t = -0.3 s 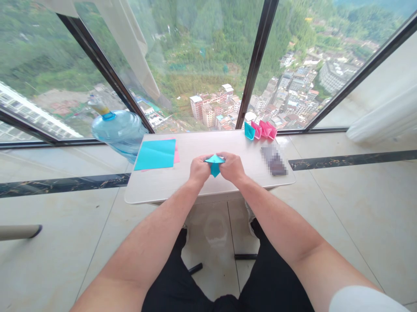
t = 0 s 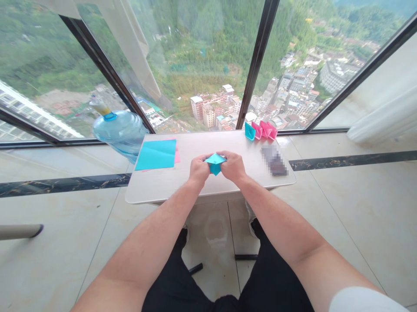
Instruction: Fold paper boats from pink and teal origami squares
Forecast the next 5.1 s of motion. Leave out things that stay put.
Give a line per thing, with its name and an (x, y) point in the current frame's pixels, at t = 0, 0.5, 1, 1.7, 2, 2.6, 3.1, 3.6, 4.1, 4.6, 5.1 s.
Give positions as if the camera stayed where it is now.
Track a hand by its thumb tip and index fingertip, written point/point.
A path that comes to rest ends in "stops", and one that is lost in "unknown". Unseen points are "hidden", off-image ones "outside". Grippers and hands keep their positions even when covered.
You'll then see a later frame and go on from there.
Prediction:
folded teal origami paper: (215, 163) (215, 161) (217, 168) (223, 175) (221, 177) (218, 178) (219, 171) (212, 165) (211, 162) (213, 165) (214, 168)
left hand: (215, 162)/(216, 155) (213, 159)/(211, 150) (214, 160)/(214, 161) (215, 160)/(214, 158) (216, 160)/(212, 157) (218, 164)/(216, 163) (215, 171)/(219, 163) (209, 165)/(211, 157) (216, 171)/(216, 156) (214, 164)/(212, 159) (214, 166)/(210, 160)
right hand: (221, 162)/(215, 154) (225, 161)/(215, 149) (219, 161)/(215, 157) (218, 160)/(217, 161) (217, 161)/(214, 160) (219, 163)/(220, 163) (223, 157)/(223, 158) (217, 162)/(214, 164) (219, 160)/(217, 160) (217, 161)/(215, 156) (216, 162)/(215, 160)

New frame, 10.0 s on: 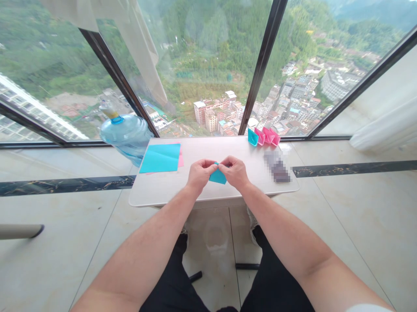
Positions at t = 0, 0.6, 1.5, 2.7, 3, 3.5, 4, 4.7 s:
folded teal origami paper: (218, 175) (217, 176) (219, 175) (228, 169) (208, 154) (212, 156) (210, 150) (217, 153)
left hand: (219, 166)/(217, 165) (219, 166)/(217, 166) (216, 166)/(216, 167) (221, 170)/(219, 170) (204, 161)/(202, 161) (208, 163)/(207, 164) (206, 158)/(204, 159) (211, 161)/(209, 162)
right hand: (220, 166)/(221, 168) (220, 166)/(222, 169) (217, 186)/(223, 186) (226, 164)/(225, 154) (223, 165)/(219, 157) (219, 174)/(217, 163) (217, 161)/(222, 158) (225, 155)/(224, 160)

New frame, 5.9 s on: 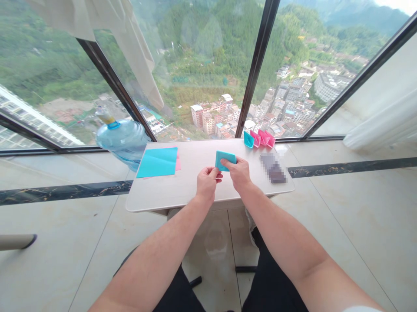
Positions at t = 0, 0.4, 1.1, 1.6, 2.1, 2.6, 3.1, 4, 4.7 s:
folded teal origami paper: (225, 161) (223, 163) (217, 164) (216, 164) (212, 164) (212, 166) (213, 169) (213, 172) (211, 168)
right hand: (222, 160)/(225, 163) (219, 163)/(222, 165) (219, 165)/(222, 168) (218, 166)/(222, 171) (222, 163)/(220, 162) (220, 166)/(221, 165) (221, 166)/(220, 167) (221, 168)/(220, 170) (219, 166)/(221, 166)

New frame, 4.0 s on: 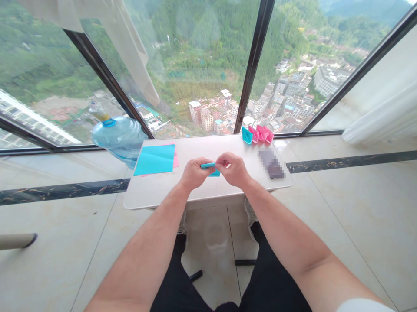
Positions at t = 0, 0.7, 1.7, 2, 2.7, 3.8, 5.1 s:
folded teal origami paper: (210, 168) (208, 165) (209, 165) (210, 165) (214, 168) (216, 175) (215, 176)
left hand: (216, 168)/(215, 168) (217, 166)/(214, 161) (215, 163)/(210, 161) (215, 164)/(212, 159) (221, 168)/(217, 156) (220, 176)/(220, 163) (219, 178)/(217, 170)

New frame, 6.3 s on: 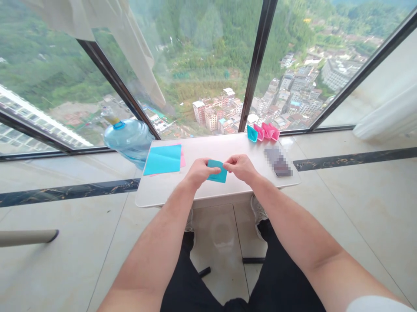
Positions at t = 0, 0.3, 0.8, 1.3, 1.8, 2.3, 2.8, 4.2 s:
folded teal origami paper: (217, 171) (216, 168) (215, 164) (218, 171) (223, 167) (226, 176) (216, 155) (221, 157)
left hand: (224, 171)/(219, 168) (224, 167)/(219, 163) (221, 162)/(213, 159) (220, 164)/(215, 164) (222, 166)/(219, 161) (225, 172)/(222, 173) (220, 163)/(210, 150) (215, 160)/(214, 156)
right hand: (224, 165)/(225, 168) (223, 164)/(225, 168) (222, 163)/(225, 168) (224, 166)/(227, 171) (227, 157)/(229, 161) (227, 162)/(229, 166) (224, 158)/(227, 153) (229, 160)/(224, 155)

